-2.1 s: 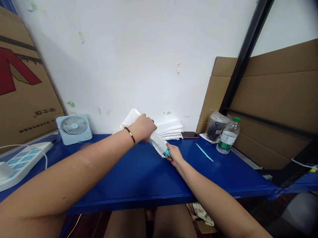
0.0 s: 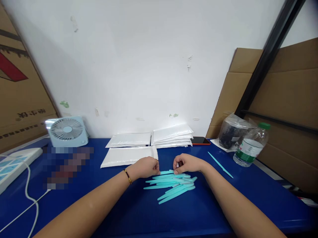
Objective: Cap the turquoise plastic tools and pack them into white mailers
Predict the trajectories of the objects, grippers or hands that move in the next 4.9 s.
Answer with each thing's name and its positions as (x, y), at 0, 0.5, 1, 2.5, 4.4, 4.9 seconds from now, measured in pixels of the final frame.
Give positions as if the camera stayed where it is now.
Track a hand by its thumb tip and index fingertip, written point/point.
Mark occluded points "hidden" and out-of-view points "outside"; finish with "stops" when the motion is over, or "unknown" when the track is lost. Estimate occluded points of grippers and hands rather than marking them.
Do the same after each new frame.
white padded mailer: (129, 156) (129, 156) (120, 156) stops
turquoise plastic tool: (164, 173) (167, 164) (165, 158) stops
clear plastic cap: (175, 172) (183, 160) (181, 159) hidden hidden hidden
left hand: (158, 172)/(157, 174) (162, 166)/(160, 167) (150, 158)/(148, 159) (165, 171)/(163, 170) unknown
right hand: (176, 174)/(175, 171) (184, 163)/(184, 161) (182, 158)/(182, 159) (187, 172)/(187, 170) unknown

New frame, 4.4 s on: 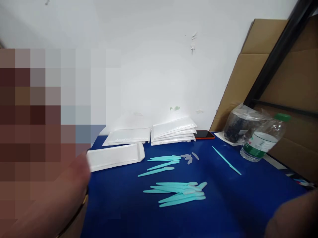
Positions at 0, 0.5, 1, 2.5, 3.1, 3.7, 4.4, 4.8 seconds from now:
turquoise plastic tool: hidden hidden hidden (175, 193) (175, 193) (175, 193) (177, 193) (166, 191)
turquoise plastic tool: hidden hidden hidden (190, 191) (190, 191) (192, 190) (194, 189) (175, 175)

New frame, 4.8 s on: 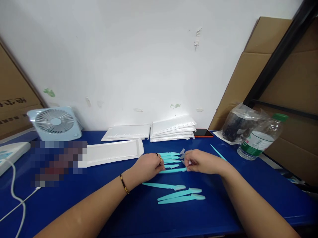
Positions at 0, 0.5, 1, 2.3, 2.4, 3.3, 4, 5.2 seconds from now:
bunch of turquoise plastic tools: (169, 159) (169, 159) (169, 159) (169, 159) (169, 159) (174, 174) (167, 174) (167, 174)
turquoise plastic tool: (164, 186) (164, 186) (170, 170) hidden hidden hidden hidden hidden
turquoise plastic tool: (173, 171) (165, 160) hidden hidden hidden hidden hidden hidden
turquoise plastic tool: (181, 199) (181, 199) (181, 199) (183, 196) (179, 184) hidden hidden hidden
left hand: (165, 168)/(162, 171) (160, 166)/(159, 158) (164, 170)/(161, 170) (178, 201)/(176, 194) (173, 186)/(171, 185) (179, 182)/(179, 165) (163, 152)/(162, 153) (161, 153)/(159, 155)
right hand: (189, 169)/(189, 169) (191, 157)/(191, 157) (183, 171)/(186, 173) (192, 167)/(192, 167) (193, 180)/(189, 174) (186, 152)/(183, 153) (183, 153)/(182, 153) (184, 155)/(182, 157)

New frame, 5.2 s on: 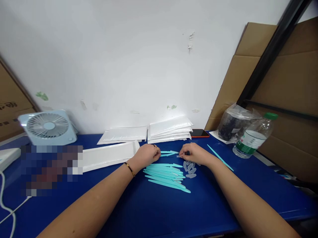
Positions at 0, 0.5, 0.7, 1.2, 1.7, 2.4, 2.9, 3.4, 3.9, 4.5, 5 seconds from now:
turquoise plastic tool: hidden hidden hidden hidden hidden (164, 165) (166, 159) (164, 150) (164, 151) hidden hidden
turquoise plastic tool: hidden hidden hidden hidden hidden hidden hidden (162, 166) (162, 166) (165, 163) (166, 159)
clear plastic cap: hidden hidden hidden hidden hidden (200, 145) (181, 153) (180, 145) (174, 149) hidden hidden
left hand: (159, 154)/(157, 157) (162, 157)/(161, 159) (161, 156)/(160, 158) (164, 153)/(161, 156) (162, 151)/(162, 154) (159, 151)/(160, 151) (162, 157)/(162, 159) (161, 149)/(160, 152) (161, 151)/(161, 153) (163, 163)/(161, 163) (163, 159)/(161, 160)
right hand: (181, 156)/(179, 158) (184, 155)/(180, 157) (183, 156)/(179, 157) (176, 155)/(174, 155) (181, 156)/(180, 154) (202, 145)/(203, 147) (184, 155)/(187, 154) (186, 147)/(187, 149) (176, 152)/(174, 152) (183, 163)/(182, 163) (181, 159)/(177, 160)

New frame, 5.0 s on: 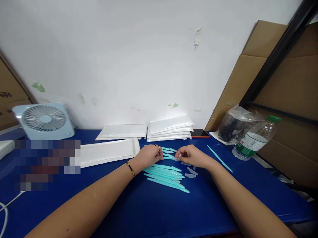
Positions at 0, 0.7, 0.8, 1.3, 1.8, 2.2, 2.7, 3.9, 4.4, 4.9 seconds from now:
turquoise plastic tool: hidden hidden hidden hidden hidden hidden hidden (168, 173) (165, 153) (165, 153)
left hand: (163, 158)/(161, 159) (163, 155)/(163, 153) (165, 160)/(164, 156) (162, 163)/(160, 162) (163, 161)/(161, 161) (166, 164)/(164, 162) (162, 162)/(160, 162) (165, 175)/(163, 173) (160, 151)/(159, 157) (161, 151)/(161, 156)
right hand: (181, 159)/(176, 159) (181, 155)/(178, 155) (185, 160)/(183, 159) (187, 162)/(183, 163) (183, 162)/(178, 163) (189, 171)/(187, 167) (182, 164)/(182, 164) (193, 172)/(193, 170) (187, 151)/(187, 155) (179, 153)/(176, 155)

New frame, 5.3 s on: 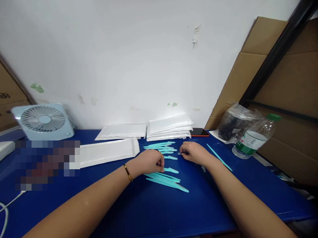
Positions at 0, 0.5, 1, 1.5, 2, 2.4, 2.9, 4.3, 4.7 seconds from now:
turquoise plastic tool: (165, 169) (165, 151) (164, 153) hidden hidden hidden hidden hidden hidden
turquoise plastic tool: hidden (162, 173) (162, 173) (167, 158) (165, 153) (166, 152) (166, 152) hidden hidden
turquoise plastic tool: hidden hidden hidden (161, 174) (161, 174) (161, 174) (161, 174) (166, 155) (166, 155)
clear plastic cap: hidden hidden hidden (183, 159) (178, 150) (175, 151) (175, 151) hidden hidden
left hand: (164, 172)/(162, 169) (162, 153)/(160, 153) (165, 157)/(167, 151) (164, 157)/(164, 160) (162, 153)/(160, 159) (162, 154)/(161, 160) (162, 155)/(161, 160) (162, 152)/(162, 154) (161, 152)/(161, 154)
right hand: (184, 153)/(182, 154) (181, 152)/(179, 152) (188, 149)/(183, 149) (189, 159)/(186, 158) (184, 151)/(182, 151) (180, 152)/(177, 153) (180, 152)/(177, 153) (183, 155)/(178, 154) (182, 155)/(176, 155)

